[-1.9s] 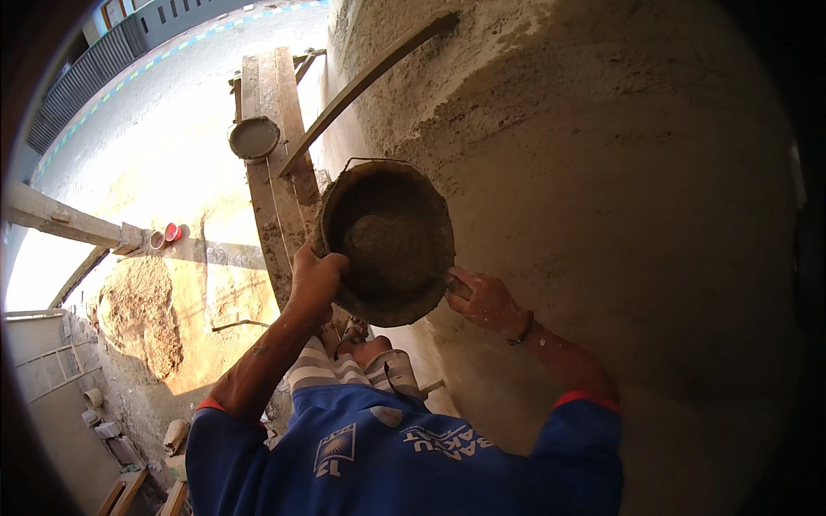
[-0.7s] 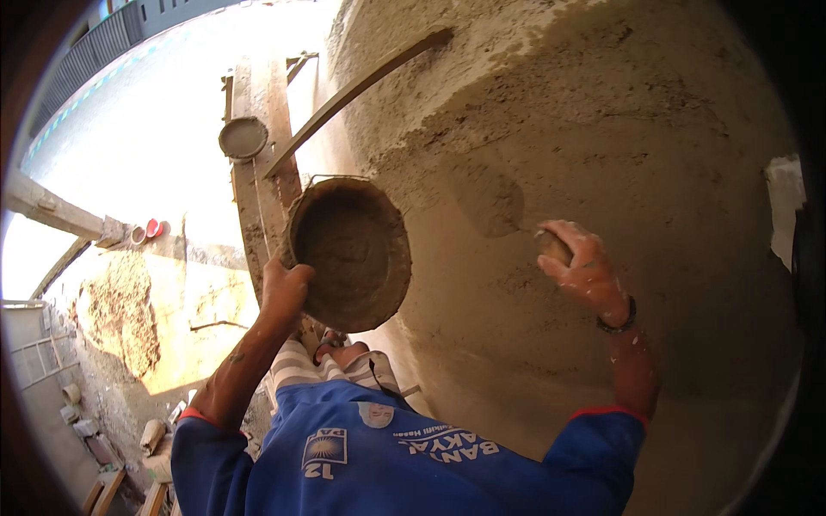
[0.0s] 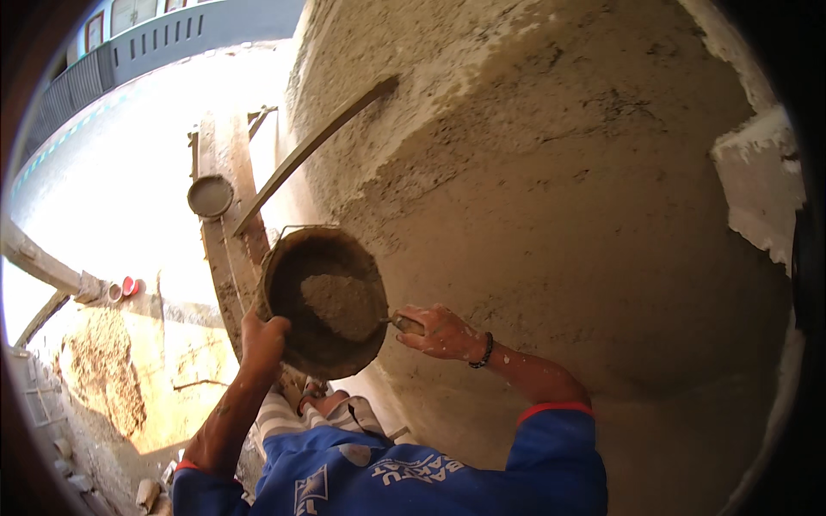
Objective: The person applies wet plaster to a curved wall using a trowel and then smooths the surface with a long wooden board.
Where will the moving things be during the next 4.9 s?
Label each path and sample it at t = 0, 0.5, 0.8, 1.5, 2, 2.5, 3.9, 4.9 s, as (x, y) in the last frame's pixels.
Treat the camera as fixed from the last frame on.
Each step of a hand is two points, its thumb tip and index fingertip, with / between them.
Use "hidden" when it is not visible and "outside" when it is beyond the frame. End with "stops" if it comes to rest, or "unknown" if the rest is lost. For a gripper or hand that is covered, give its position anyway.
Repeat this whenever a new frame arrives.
plaster bucket with wire handle: (323, 302) (298, 309) (304, 314) (352, 312) (336, 308) (316, 310) (327, 302) (317, 308)
trowel with wooden handle: (360, 313) (514, 115) (648, 134) (375, 339) (388, 302) (609, 158) (383, 283) (428, 268)
left hand: (289, 321)/(287, 301) (261, 333)/(259, 316) (267, 336)/(262, 322) (318, 322)/(303, 298) (296, 321)/(292, 299) (278, 323)/(273, 301) (290, 316)/(288, 288) (281, 324)/(272, 296)
right hand: (405, 341)/(402, 312) (583, 177)/(562, 146) (655, 158)/(657, 145) (399, 361)/(392, 338) (438, 337)/(440, 308) (658, 230)/(642, 210) (436, 322)/(437, 291) (484, 286)/(475, 254)

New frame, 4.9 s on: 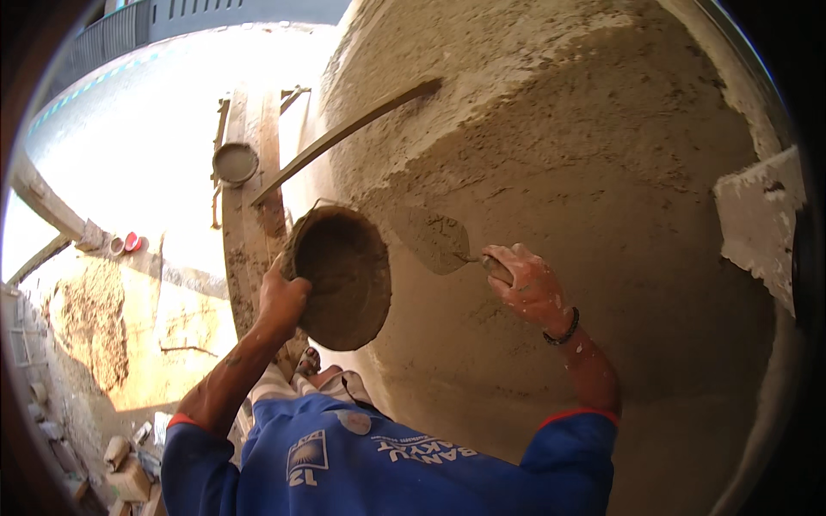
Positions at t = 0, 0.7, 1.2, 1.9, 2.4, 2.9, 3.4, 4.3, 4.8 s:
plaster bucket with wire handle: (338, 276) (350, 268) (328, 273) (326, 284) (351, 268) (344, 263) (328, 276) (389, 327) (408, 342)
trowel with wooden handle: (449, 249) (375, 286) (570, 82) (449, 223) (372, 296) (398, 258) (628, 115) (405, 350) (417, 351)
left hand: (302, 285)/(295, 259) (314, 272)/(307, 247) (289, 283)/(285, 256) (289, 290)/(283, 265) (318, 271)/(311, 242) (303, 268)/(305, 239) (292, 281)/(291, 256) (357, 327)/(354, 307) (373, 348)/(372, 321)
right hand: (497, 271)/(492, 242) (407, 315)/(404, 290) (610, 181)/(611, 141) (492, 250)/(493, 224) (399, 309)/(393, 293) (433, 292)/(437, 265) (660, 188)/(649, 167) (429, 364)/(425, 348) (444, 381)/(446, 360)

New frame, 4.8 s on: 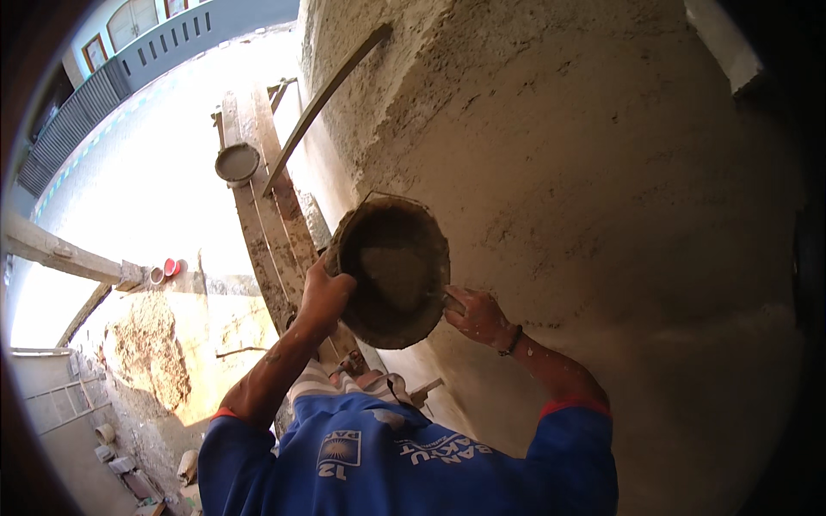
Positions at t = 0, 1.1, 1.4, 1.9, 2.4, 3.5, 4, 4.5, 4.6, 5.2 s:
plaster bucket with wire handle: (391, 271) (378, 273) (405, 269) (404, 268) (396, 268) (440, 304) (418, 285) (348, 282) (337, 287) (422, 316)
trowel with wooden handle: (410, 283) (431, 262) (424, 299) (446, 256) (623, 125) (439, 335) (444, 308) (524, 267) (613, 265) (455, 338)
left hand: (350, 281)/(349, 255) (338, 276)/(339, 256) (365, 268)/(368, 250) (358, 270)/(362, 249) (329, 271)/(333, 254) (404, 293)/(410, 274) (376, 284)/(380, 269) (310, 288)/(311, 274) (307, 289)/(306, 273) (382, 310)/(387, 293)
right hand: (447, 313)/(446, 288) (472, 283)/(469, 265) (447, 310)/(443, 296) (483, 291)/(486, 266) (659, 204)/(649, 174) (447, 360)/(447, 346) (468, 346)/(474, 324) (529, 303)/(536, 284) (592, 292)/(602, 279) (466, 351)/(466, 343)

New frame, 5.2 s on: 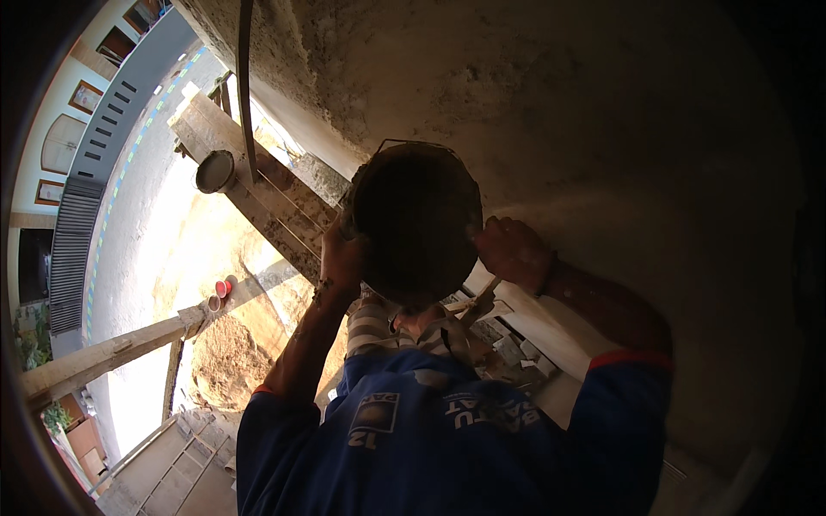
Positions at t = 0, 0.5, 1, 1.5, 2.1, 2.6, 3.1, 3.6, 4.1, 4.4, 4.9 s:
plaster bucket with wire handle: (414, 224) (428, 223) (392, 207) (406, 221) (457, 228) (429, 223) (374, 211) (388, 222) (453, 194) (444, 201) (420, 205)
trowel with wooden handle: (465, 235) (451, 237) (466, 258) (510, 209) (470, 265) (459, 238) (453, 279) (556, 166) (476, 231) (470, 244) (493, 172)
left hand: (365, 236)/(366, 216) (383, 230)/(384, 206) (336, 227)/(337, 212) (365, 233)/(368, 204) (409, 227)/(410, 201) (381, 223)/(381, 201) (327, 235)/(323, 215) (347, 229)/(347, 203) (394, 188)/(400, 158) (385, 200)/(392, 169) (359, 205)/(364, 174)
right hand: (484, 246)/(481, 236) (488, 264)/(489, 246) (566, 257)/(558, 211) (568, 243)/(563, 211) (486, 285)/(481, 271) (501, 266)/(500, 245) (544, 289)/(535, 254) (622, 226)/(620, 193) (503, 242)/(505, 229) (484, 266)/(479, 244) (553, 226)/(553, 193)

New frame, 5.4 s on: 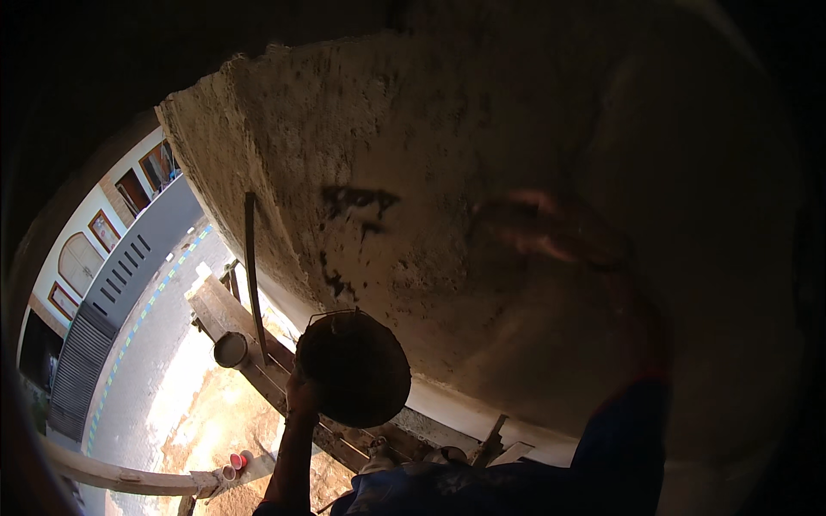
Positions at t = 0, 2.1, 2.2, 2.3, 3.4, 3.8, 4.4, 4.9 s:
plaster bucket with wire handle: (352, 369) (363, 361) (360, 361) (370, 355) (396, 357) (397, 369) (349, 362) (312, 361)
trowel with wooden handle: (458, 213) (378, 253) (370, 250) (419, 131) (430, 349) (417, 393) (378, 363) (338, 348)
left hand: (306, 384)/(300, 367) (323, 369)/(319, 349) (319, 370)/(315, 350) (327, 360)/(323, 340) (358, 359)/(362, 340) (358, 361)/(360, 351) (317, 369)/(314, 354) (289, 382)/(284, 369)
right hand: (502, 239)/(486, 217) (530, 236)/(489, 172) (529, 229)/(485, 163) (523, 142)/(488, 110) (450, 358)/(454, 354) (426, 404)/(427, 397) (415, 379)/(409, 363) (377, 357)/(374, 347)

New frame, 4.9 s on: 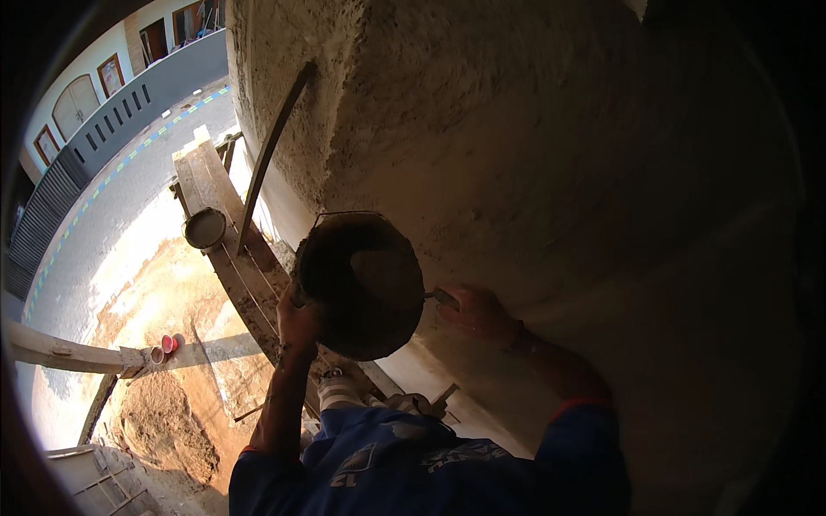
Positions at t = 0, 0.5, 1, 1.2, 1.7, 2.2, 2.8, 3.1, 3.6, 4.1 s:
plaster bucket with wire handle: (359, 286) (300, 300) (268, 336) (267, 339) (300, 333) (345, 305) (299, 296) (269, 297) (274, 310) (269, 315)
trowel with wooden handle: (400, 283) (379, 241) (293, 282) (345, 181) (414, 255) (354, 304) (311, 298) (281, 294) (284, 305) (281, 308)
left hand: (321, 304)/(316, 284) (276, 330)/(263, 309) (248, 358)/(239, 344) (247, 363)/(237, 348) (279, 361)/(270, 345) (320, 335)/(311, 325) (291, 317)/(285, 313) (269, 315)/(264, 316) (273, 325)/(267, 341) (277, 378)/(264, 382)
right hand: (446, 310)/(443, 296) (405, 266)/(404, 245) (335, 261)/(318, 227) (363, 185)/(360, 179) (438, 266)/(437, 245) (380, 308)/(372, 288) (416, 375)/(416, 375) (423, 388)/(420, 387) (363, 295)/(361, 291) (276, 130)/(253, 128)

